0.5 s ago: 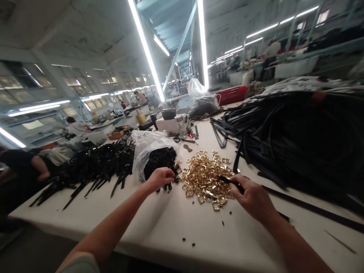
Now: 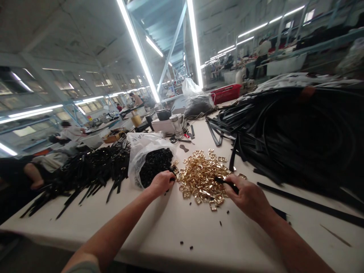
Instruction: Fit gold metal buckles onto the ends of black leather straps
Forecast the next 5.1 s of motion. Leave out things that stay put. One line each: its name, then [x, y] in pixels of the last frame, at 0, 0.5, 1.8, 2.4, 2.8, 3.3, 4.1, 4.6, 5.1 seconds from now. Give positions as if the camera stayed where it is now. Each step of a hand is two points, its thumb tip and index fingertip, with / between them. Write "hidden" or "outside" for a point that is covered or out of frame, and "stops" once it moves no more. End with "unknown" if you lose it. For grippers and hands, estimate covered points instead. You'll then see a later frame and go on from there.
black leather strap: [231, 185] [231, 186] [230, 187] [229, 188] [230, 189] [224, 190] [225, 193] [214, 189] [214, 189]
left hand: [172, 182]/[176, 181] [175, 184]/[172, 182] [182, 188]/[182, 188] [196, 175]/[194, 174] [205, 177]/[201, 176] [208, 180]/[206, 179] [211, 182]/[209, 179] [211, 182]/[210, 179] [215, 187]/[211, 187]
right hand: [227, 184]/[225, 185] [226, 185]/[225, 185] [224, 186]/[226, 189] [223, 186]/[224, 190] [222, 186]/[225, 192] [218, 187]/[219, 192] [219, 192]/[216, 194] [212, 192]/[214, 200] [212, 192]/[213, 202]

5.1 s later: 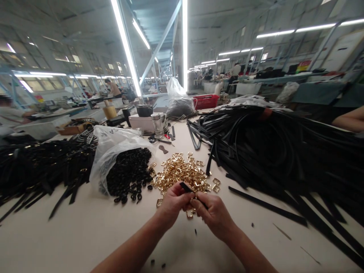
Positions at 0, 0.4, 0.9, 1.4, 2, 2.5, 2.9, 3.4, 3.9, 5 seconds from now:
black leather strap: [193, 195] [195, 196] [195, 195] [196, 195] [200, 197] [205, 202] [200, 206] [198, 194] [197, 177] [194, 170]
gold metal buckle: hidden [192, 194] [193, 194] [192, 192] [197, 195] [199, 200] [198, 207] [195, 199] [196, 194] hidden
left hand: [195, 194]/[190, 192] [191, 190]/[188, 190] [192, 192]/[192, 189] [191, 191]/[191, 189] [194, 195]/[194, 192] [195, 201]/[197, 197] [197, 207]/[193, 203] [196, 200]/[194, 202] [197, 195]/[196, 199] [146, 188]/[146, 190]
right hand: [191, 199]/[191, 208] [194, 197]/[194, 204] [194, 196]/[196, 205] [194, 196]/[195, 204] [197, 196]/[203, 206] [199, 201]/[207, 212] [199, 201]/[210, 215] [205, 192]/[208, 199] [194, 193]/[188, 188] [199, 189]/[198, 193]

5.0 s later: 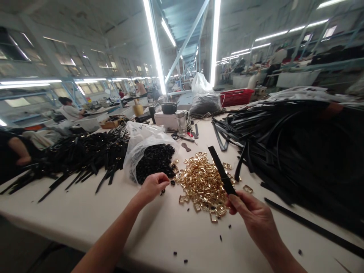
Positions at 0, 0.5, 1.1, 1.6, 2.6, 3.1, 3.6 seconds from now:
black leather strap: [222, 173] [222, 172] [217, 177] [213, 178] [213, 182] [211, 178] [204, 187]
small black keeper loop: hidden [173, 180] [207, 189] [209, 189] [218, 197] hidden hidden
left hand: [170, 183]/[169, 185] [172, 185]/[175, 185] [209, 191]/[208, 186] [210, 188]/[209, 186] [218, 197]/[214, 195] [222, 202]/[220, 201] [211, 187]/[213, 190]
right hand: [228, 194]/[226, 198] [227, 194]/[224, 200] [222, 196]/[220, 202] [218, 197]/[216, 204] [218, 200]/[215, 208] [216, 201]/[211, 201] [217, 202]/[217, 211]

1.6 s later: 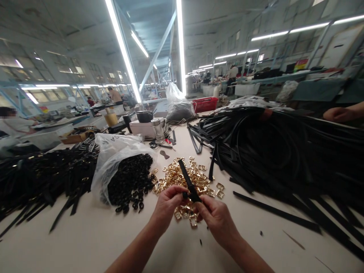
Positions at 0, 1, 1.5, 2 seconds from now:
black leather strap: [189, 183] [189, 187] [187, 183] [181, 194]
small black keeper loop: [185, 195] [194, 201] hidden hidden
left hand: [186, 193]/[186, 191] [193, 201]/[191, 199] [198, 205]/[196, 204] [187, 192]/[189, 195]

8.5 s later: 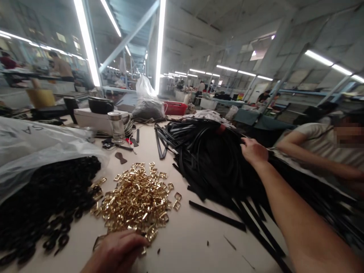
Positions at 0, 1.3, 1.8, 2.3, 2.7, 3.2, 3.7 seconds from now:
black leather strap: [217, 215] [217, 215] [217, 215] [211, 216] [202, 221] [96, 272] [114, 265]
right hand: [239, 143]/[239, 140] [159, 162]/[160, 159] [193, 192]/[189, 182] [215, 215]/[210, 215] [212, 213]/[205, 214] [158, 234]/[153, 236] [149, 241]/[146, 237]

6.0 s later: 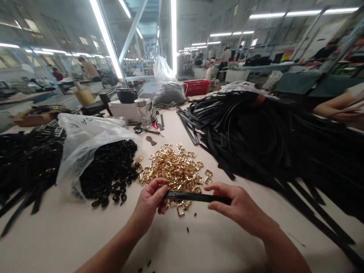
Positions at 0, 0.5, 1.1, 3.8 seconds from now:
black leather strap: [198, 197] [205, 191] [212, 220] hidden
left hand: [168, 185]/[168, 184] [173, 193]/[173, 191] [178, 196]/[178, 199] outside
right hand: [210, 203]/[205, 190] [229, 184]/[222, 168] [198, 197]/[193, 208] unknown

